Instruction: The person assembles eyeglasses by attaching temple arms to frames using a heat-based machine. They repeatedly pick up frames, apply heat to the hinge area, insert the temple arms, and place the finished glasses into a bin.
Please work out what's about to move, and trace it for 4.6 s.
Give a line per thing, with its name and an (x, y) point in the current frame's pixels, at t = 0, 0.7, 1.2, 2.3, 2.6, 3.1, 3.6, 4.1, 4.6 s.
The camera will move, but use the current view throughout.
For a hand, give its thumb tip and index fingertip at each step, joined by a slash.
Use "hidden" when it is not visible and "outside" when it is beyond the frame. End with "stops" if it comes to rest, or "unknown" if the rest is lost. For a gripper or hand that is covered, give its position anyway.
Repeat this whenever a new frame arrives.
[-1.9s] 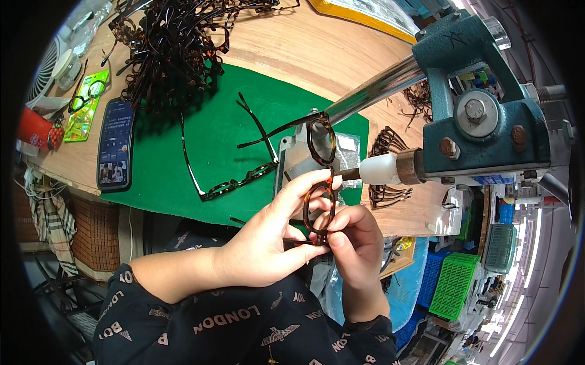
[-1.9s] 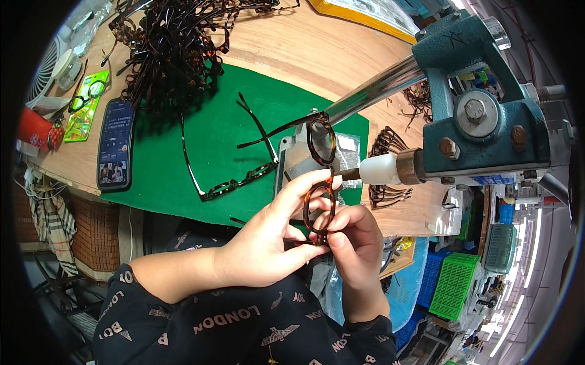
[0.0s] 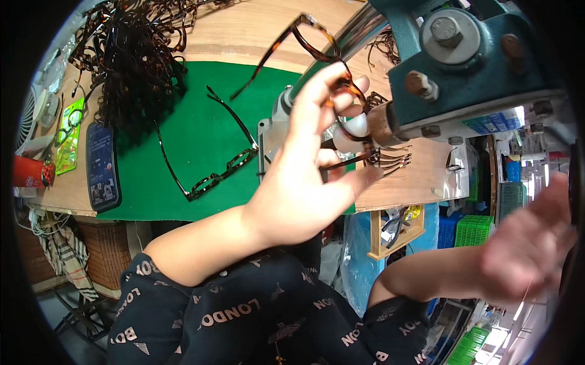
round tortoiseshell eyeglasses: (340, 84) (249, 141) (254, 251) (291, 265) (291, 264) (291, 264) (291, 264) (292, 263) (299, 251)
left hand: (366, 170)/(334, 66) (281, 223)/(252, 123) (301, 276)/(295, 279) (318, 277)/(323, 278) (316, 277)/(317, 278) (318, 276)/(320, 279) (320, 277)/(321, 279) (323, 279)/(325, 281) (340, 257)/(341, 268)

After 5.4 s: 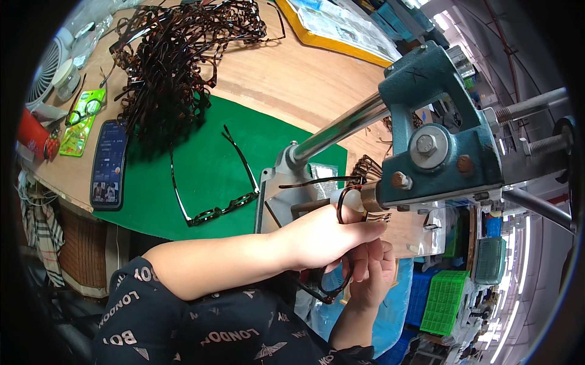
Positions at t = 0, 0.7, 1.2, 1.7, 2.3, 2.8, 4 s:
round tortoiseshell eyeglasses: (346, 235) (358, 240) (351, 244) (304, 268) (266, 240) (230, 231) (192, 189)
metal press lever with red grip: (541, 207) (524, 243) (513, 261) (522, 195) stops
left hand: (383, 223)/(372, 259) (387, 220)/(385, 256) (384, 222)/(385, 256) (330, 290)/(318, 300) (277, 263)/(245, 265) (219, 221)/(206, 198) (240, 188)/(233, 156)

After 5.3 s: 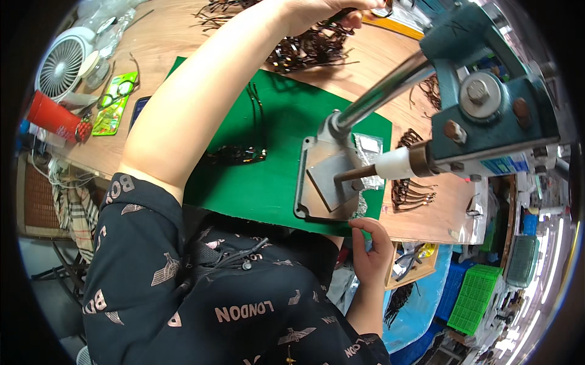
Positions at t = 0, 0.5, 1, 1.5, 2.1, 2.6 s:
round tortoiseshell eyeglasses: (366, 11) (308, 183) (275, 285) (242, 109) (288, 142) (291, 142)
left hand: (377, 3)/(379, 9) (296, 242)/(297, 219) (251, 304)/(268, 274) (236, 195)/(234, 114) (281, 218)/(279, 130) (290, 232)/(278, 124)
right hand: (355, 230)/(356, 223) (285, 240)/(294, 201) (298, 281)/(303, 274) (370, 230)/(373, 227) (359, 223)/(363, 223) (360, 226)/(364, 225)

